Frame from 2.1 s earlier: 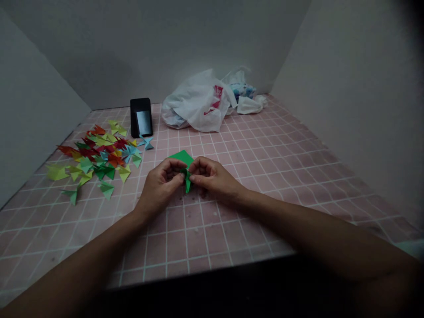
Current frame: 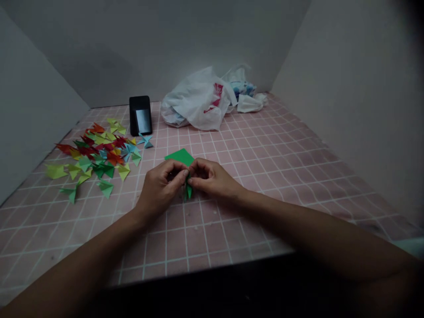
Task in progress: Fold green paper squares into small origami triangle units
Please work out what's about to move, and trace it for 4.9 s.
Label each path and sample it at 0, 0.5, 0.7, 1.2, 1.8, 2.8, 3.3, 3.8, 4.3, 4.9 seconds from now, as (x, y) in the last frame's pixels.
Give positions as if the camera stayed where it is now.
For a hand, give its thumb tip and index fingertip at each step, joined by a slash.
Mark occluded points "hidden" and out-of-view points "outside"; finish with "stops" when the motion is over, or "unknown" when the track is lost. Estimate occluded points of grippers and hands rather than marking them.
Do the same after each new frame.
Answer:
folded green origami paper: (189, 186) (191, 185) (187, 183) (189, 182) (188, 179) stops
left hand: (186, 172)/(188, 174) (185, 171)/(187, 174) (184, 169)/(185, 172) (183, 171)/(185, 174) (184, 170)/(185, 174) (186, 173)/(186, 171) (185, 170)/(182, 166) (186, 169)/(182, 166) (181, 171)/(180, 168) (181, 172)/(180, 171)
right hand: (187, 182)/(192, 177) (194, 183)/(191, 177) (189, 181)/(189, 175) (190, 184)/(186, 170) (193, 181)/(189, 173) (193, 180)/(191, 177) (191, 179)/(185, 176) (191, 178)/(185, 175) (184, 179)/(186, 173) (186, 180)/(185, 171)

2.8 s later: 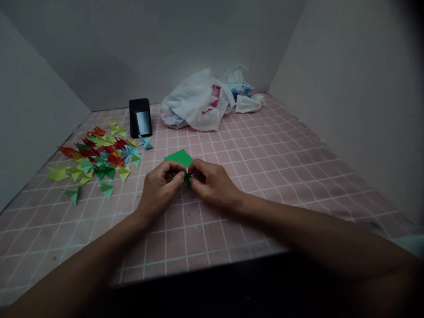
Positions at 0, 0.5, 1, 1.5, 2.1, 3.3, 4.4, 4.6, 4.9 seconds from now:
folded green origami paper: (187, 179) (186, 177) (185, 176) (185, 178) (185, 177) (189, 185) (185, 166) (185, 169) (184, 172)
left hand: (185, 173)/(185, 172) (183, 171)/(181, 167) (184, 169)/(181, 166) (180, 171)/(179, 168) (179, 172)/(179, 171) (184, 175)/(184, 173) (184, 169)/(179, 164) (186, 171)/(180, 171) (188, 175)/(181, 172)
right hand: (192, 180)/(190, 178) (190, 179)/(184, 177) (190, 178)/(183, 175) (183, 179)/(185, 173) (185, 180)/(184, 171) (184, 182)/(187, 181) (187, 173)/(194, 171) stops

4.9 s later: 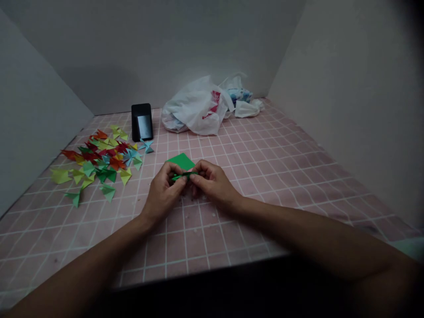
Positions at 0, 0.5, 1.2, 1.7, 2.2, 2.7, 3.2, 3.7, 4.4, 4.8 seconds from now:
folded green origami paper: (184, 176) (186, 178) (185, 179) (181, 180) (186, 180) (187, 181) (186, 187) stops
left hand: (188, 178)/(182, 176) (188, 179)/(185, 175) (185, 179)/(184, 176) (189, 179)/(186, 177) (188, 178)/(187, 175) (189, 176)/(187, 177) (190, 176)/(189, 177) (193, 178)/(190, 178) (188, 180)/(186, 182) (188, 177)/(188, 181)

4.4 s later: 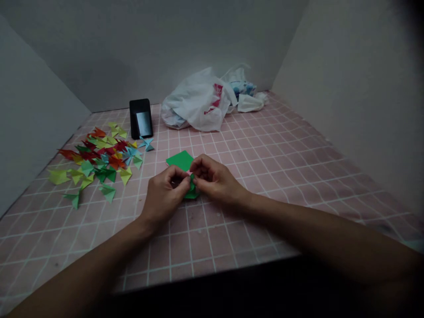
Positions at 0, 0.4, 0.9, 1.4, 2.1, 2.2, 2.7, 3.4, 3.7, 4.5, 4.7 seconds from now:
right hand: (190, 182)/(192, 175) (192, 181)/(191, 175) (191, 180)/(193, 174) (190, 180)/(193, 173) (193, 169)/(197, 177) (191, 172)/(196, 177) (191, 172)/(195, 178) (190, 175)/(194, 179) (192, 177)/(195, 182) (190, 175)/(197, 181) (192, 171)/(199, 178)

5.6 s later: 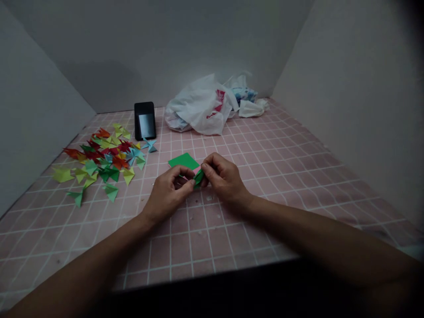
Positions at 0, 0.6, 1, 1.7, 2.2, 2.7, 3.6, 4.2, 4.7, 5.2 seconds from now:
left hand: (196, 181)/(194, 178) (192, 180)/(188, 177) (193, 180)/(189, 179) (193, 181)/(189, 180) (188, 172)/(189, 172) (194, 173)/(194, 175) (198, 179)/(196, 180) (191, 174)/(189, 177) stops
right hand: (200, 165)/(205, 171) (196, 170)/(200, 177) (196, 171)/(201, 177) (196, 171)/(201, 178) (199, 168)/(203, 175) (199, 167)/(203, 173) (198, 170)/(203, 174) (192, 177)/(197, 175) stops

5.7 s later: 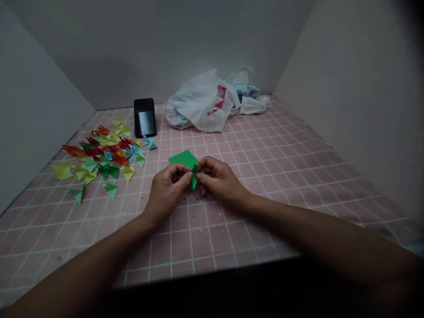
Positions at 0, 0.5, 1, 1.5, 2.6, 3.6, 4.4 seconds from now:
left hand: (194, 174)/(191, 175) (194, 172)/(190, 175) (193, 174)/(190, 176) (194, 173)/(190, 175) (195, 175)/(189, 167) (195, 177)/(192, 166) (192, 174)/(188, 162)
right hand: (195, 177)/(196, 173) (195, 176)/(196, 173) (195, 175)/(199, 174) (196, 176)/(200, 168) (195, 175)/(203, 168) (196, 175)/(203, 167) (197, 181)/(194, 170)

